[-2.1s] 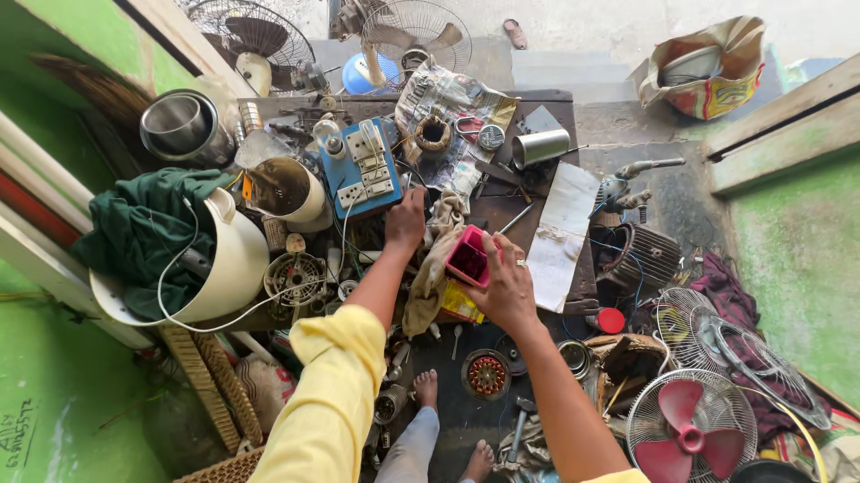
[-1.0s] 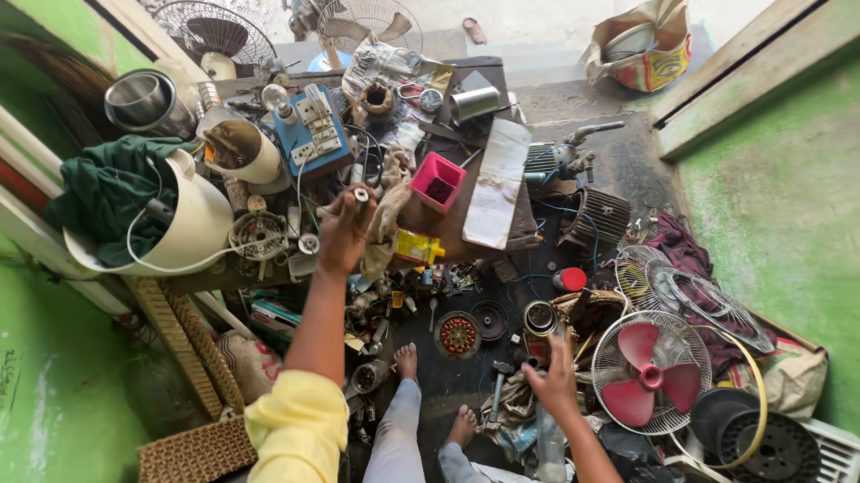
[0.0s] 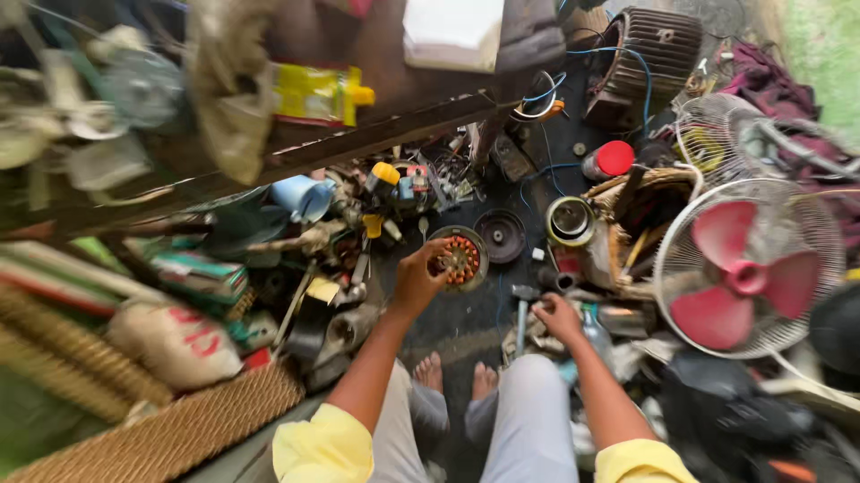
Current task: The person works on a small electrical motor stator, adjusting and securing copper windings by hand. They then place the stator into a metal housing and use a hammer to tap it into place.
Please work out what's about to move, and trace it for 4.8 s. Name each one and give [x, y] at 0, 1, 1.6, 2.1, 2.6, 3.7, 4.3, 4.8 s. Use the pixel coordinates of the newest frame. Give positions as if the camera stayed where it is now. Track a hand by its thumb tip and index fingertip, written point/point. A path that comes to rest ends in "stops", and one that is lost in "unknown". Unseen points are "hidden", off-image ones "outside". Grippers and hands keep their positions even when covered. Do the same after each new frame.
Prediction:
small metal sleeve: [438, 264] [458, 257] [448, 251] [445, 249] [451, 249] hidden hidden hidden
copper-wound stator with round metal housing: [458, 259] [458, 259] [458, 257] [455, 254] [455, 257] [461, 262] [444, 248] [438, 243]
metal-handled hammer: [523, 309] [535, 285] [521, 243] [484, 257] [502, 245] hidden hidden hidden
left hand: [450, 272]/[447, 241] [462, 261]/[466, 248] [465, 255]/[454, 244] [460, 250]/[449, 244] [461, 250]/[451, 242] [472, 274]/[455, 238] [461, 265]/[431, 237] [452, 264]/[429, 235]
right hand: [529, 308]/[541, 295] [513, 302]/[517, 299] [524, 253]/[529, 238] [471, 259]/[472, 242] [491, 243]/[497, 229] [551, 298]/[548, 291] [470, 216]/[470, 203] [470, 213]/[468, 209]

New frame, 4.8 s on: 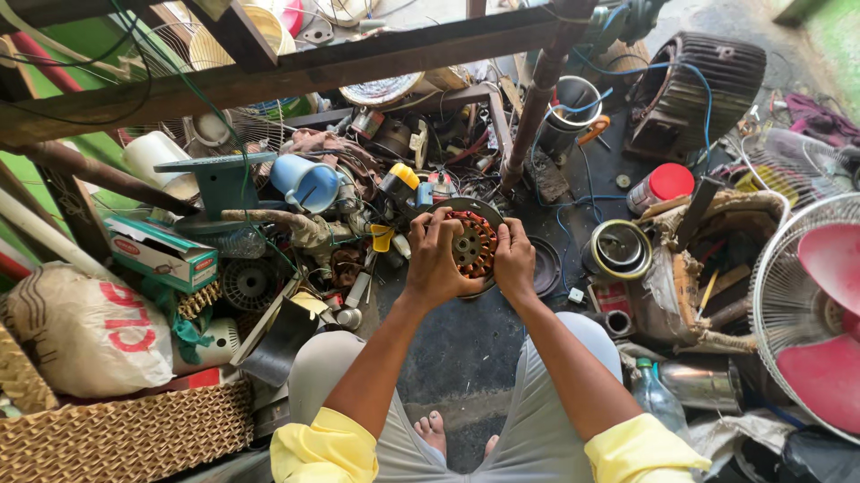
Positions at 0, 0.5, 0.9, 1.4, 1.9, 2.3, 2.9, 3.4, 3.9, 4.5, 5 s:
copper-wound stator with round metal housing: [468, 243] [460, 230] [465, 233] [469, 237] [475, 239] [482, 239] [483, 242] [482, 244] [481, 244] [487, 265] [485, 265]
left hand: [482, 275]/[457, 230] [466, 249]/[436, 214] [467, 248]/[441, 210] [477, 269]/[447, 218] [484, 270]/[452, 218] [490, 269]/[456, 214] [487, 268]/[468, 222] [483, 273]/[467, 222] [490, 273]/[462, 220] [494, 295]/[482, 239] [489, 293]/[478, 240]
right hand: [503, 224]/[499, 224] [468, 289]/[487, 206] [448, 291]/[513, 199] [437, 285]/[491, 253] [446, 290]/[504, 233] [448, 288]/[514, 235] [450, 287]/[506, 232] [461, 294]/[517, 214] [502, 251]/[503, 208] [505, 243]/[502, 233] [497, 236]/[498, 240]

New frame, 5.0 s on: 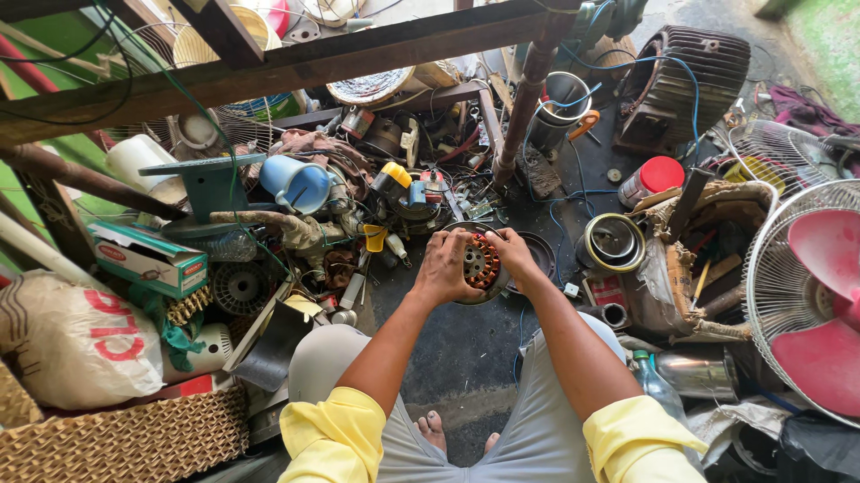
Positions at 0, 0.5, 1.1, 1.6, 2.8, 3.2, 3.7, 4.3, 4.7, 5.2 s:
copper-wound stator with round metal housing: [477, 262] [475, 259] [476, 258] [473, 248] [467, 242] [468, 232] stops
metal-handled hammer: hidden hidden hidden hidden [532, 272] [546, 256] [573, 255] [558, 261] [561, 257] [565, 258]
left hand: [481, 289]/[470, 236] [483, 287]/[468, 234] [485, 284]/[468, 235] [481, 279]/[465, 224] [476, 268]/[455, 217] [478, 264]/[450, 214] [477, 261]/[449, 210] [479, 257]/[452, 201] stops
right hand: [489, 233]/[490, 237] [490, 228]/[487, 241] [498, 230]/[489, 233] [545, 325]/[547, 340] [529, 288]/[534, 269] [536, 273]/[548, 247] [566, 253]/[574, 244] [544, 255]/[546, 244] [545, 257]/[549, 243] [550, 255]/[558, 244]

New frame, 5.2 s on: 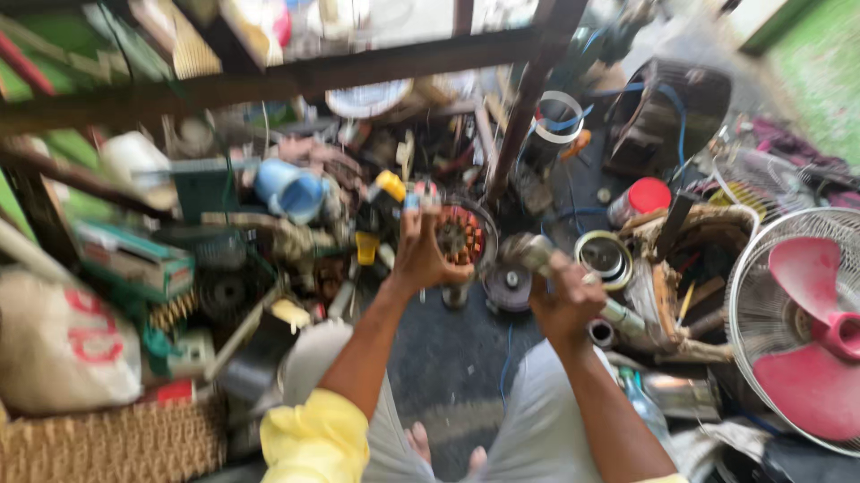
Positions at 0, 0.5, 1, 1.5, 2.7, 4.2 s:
copper-wound stator with round metal housing: [458, 237] [455, 241] [458, 239] [456, 238] [451, 235] [437, 218]
metal-handled hammer: [554, 270] [564, 265] [561, 258] [543, 271] [549, 257] [542, 284]
left hand: [470, 269]/[442, 214] [467, 267]/[437, 216] [466, 268]/[439, 217] [467, 267]/[435, 221] [462, 268]/[436, 219] [440, 233]/[406, 201]
right hand: [539, 267]/[546, 255] [560, 261]/[569, 253] [544, 258]/[555, 245] [527, 270]/[528, 257] [541, 260]/[547, 250] [536, 287]/[532, 270]

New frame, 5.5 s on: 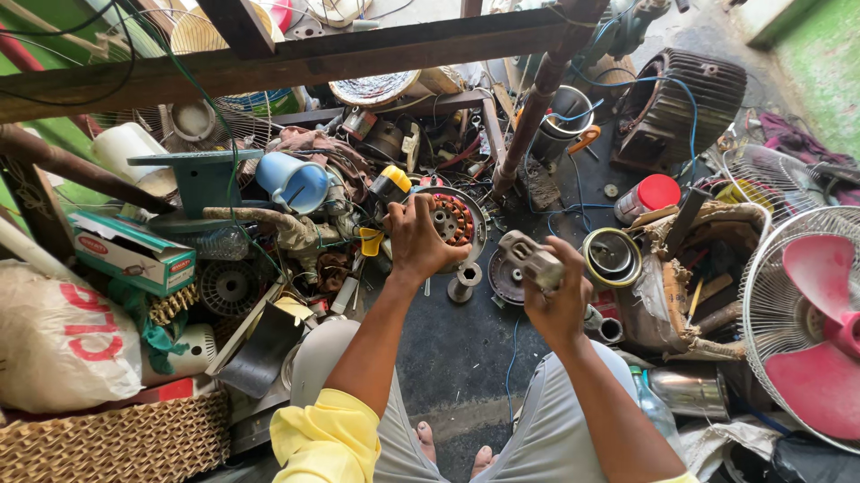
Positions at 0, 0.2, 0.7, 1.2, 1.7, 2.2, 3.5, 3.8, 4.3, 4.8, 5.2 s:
metal-handled hammer: [542, 270] [528, 272] [522, 265] [529, 234] [555, 248] [550, 241] [528, 228] [525, 235] [543, 241] [511, 251] [500, 255]
left hand: [467, 245]/[432, 203] [468, 238]/[423, 198] [456, 235]/[416, 192] [468, 258]/[435, 207] [462, 253]/[431, 206] [457, 246]/[425, 204] [450, 246]/[414, 203] [456, 254]/[420, 206] [446, 251]/[411, 202] [445, 250]/[414, 203] [447, 251]/[418, 209]
right hand: [529, 269]/[552, 245] [510, 268]/[522, 243] [504, 259]/[519, 231] [499, 224]/[500, 216] [527, 256]/[548, 234] [526, 243]/[522, 232] [512, 246]/[526, 233] [510, 228]/[504, 218] [524, 239]/[518, 233] [501, 262]/[496, 252] [495, 266]/[501, 245]

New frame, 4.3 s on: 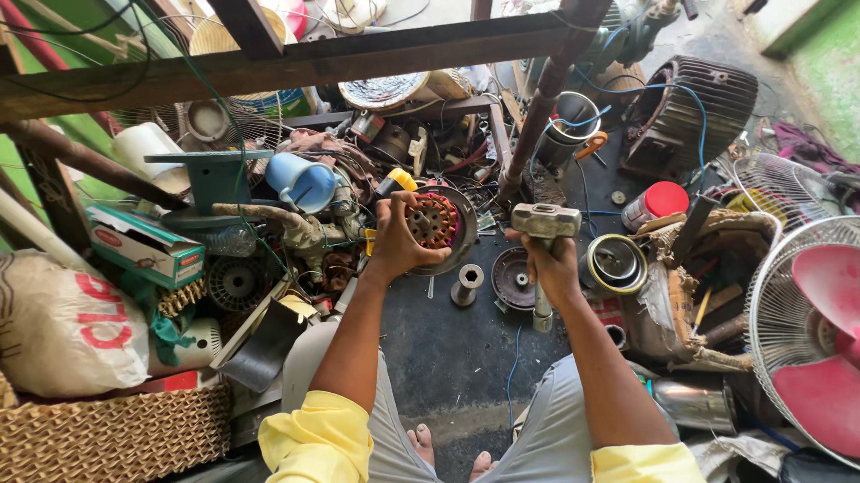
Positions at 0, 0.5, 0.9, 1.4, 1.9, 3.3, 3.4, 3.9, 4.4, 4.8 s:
metal-handled hammer: [544, 243] [512, 253] [501, 257] [504, 249] [545, 255] [532, 247] [528, 247] [526, 249] [499, 246] [535, 237]
left hand: [447, 252]/[413, 203] [447, 251]/[416, 204] [448, 252]/[420, 209] [446, 251]/[416, 208] [447, 251]/[418, 206] [465, 247]/[436, 208] [466, 250]/[433, 204] [456, 253]/[437, 201] [455, 245]/[427, 198] [440, 247]/[421, 195]
right hand: [526, 241]/[520, 235] [502, 264]/[498, 254] [496, 268]/[503, 247] [498, 263]/[507, 240] [527, 264]/[534, 256] [514, 246]/[519, 246] [508, 246]/[514, 239] [503, 258]/[517, 244] [494, 262]/[505, 245] [510, 250]/[516, 236]

